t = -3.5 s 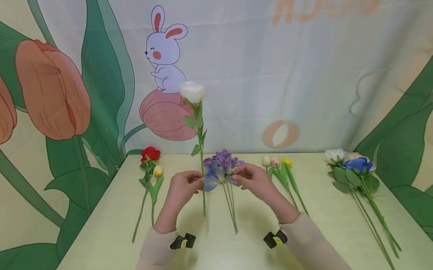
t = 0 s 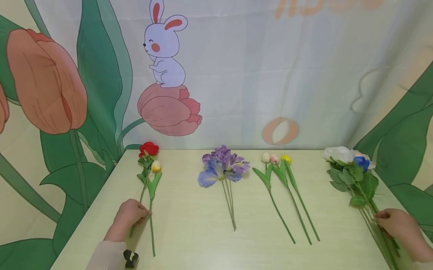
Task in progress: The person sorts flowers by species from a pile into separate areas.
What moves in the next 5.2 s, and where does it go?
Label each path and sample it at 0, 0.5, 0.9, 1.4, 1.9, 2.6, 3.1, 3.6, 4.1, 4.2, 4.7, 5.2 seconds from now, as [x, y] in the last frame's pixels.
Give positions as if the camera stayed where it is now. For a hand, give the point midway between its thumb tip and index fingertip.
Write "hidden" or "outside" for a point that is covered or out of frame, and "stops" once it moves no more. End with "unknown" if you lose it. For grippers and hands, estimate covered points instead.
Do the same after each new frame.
cream and orange tulip: [152, 200] [152, 200] [151, 199] [152, 198] [155, 196] [160, 175] [190, 160] [210, 157] [220, 159] [220, 159] [226, 158] [270, 171]
left hand: [153, 209] [153, 208] [152, 207] [150, 207] [154, 204] [165, 189] [192, 177] [209, 175] [219, 176] [219, 176] [214, 174] [162, 190]

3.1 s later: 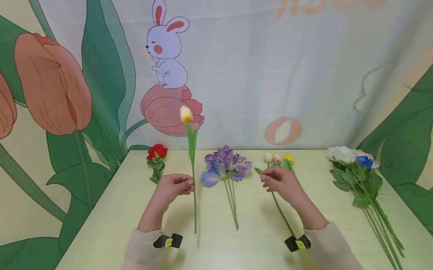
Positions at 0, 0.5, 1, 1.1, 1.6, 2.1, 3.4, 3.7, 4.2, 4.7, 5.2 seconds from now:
cream and orange tulip: [193, 160] [211, 157] [222, 158] [221, 158] [228, 157] [272, 171] [298, 190] stops
red rose: [158, 178] [158, 178] [158, 178] [158, 178] [158, 178] [158, 178] [158, 178] [156, 184] [156, 187] [152, 176] [160, 159]
left hand: [195, 177] [212, 175] [221, 176] [222, 176] [217, 174] [165, 190] [162, 204] [160, 206] [156, 207] [155, 202] [164, 188]
right hand: [258, 173] [235, 176] [223, 182] [223, 182] [234, 178] [275, 186] [299, 201] [299, 201] [302, 200] [307, 189] [285, 179]

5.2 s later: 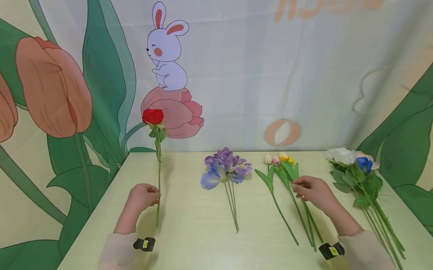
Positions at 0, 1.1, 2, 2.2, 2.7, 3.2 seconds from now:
red rose: [160, 161] [215, 143] [256, 146] [288, 151] [349, 175] [344, 190]
left hand: [164, 190] [216, 179] [208, 185] [186, 192] [154, 199] [146, 202]
right hand: [285, 181] [231, 173] [256, 173] [287, 174] [346, 195] [344, 210]

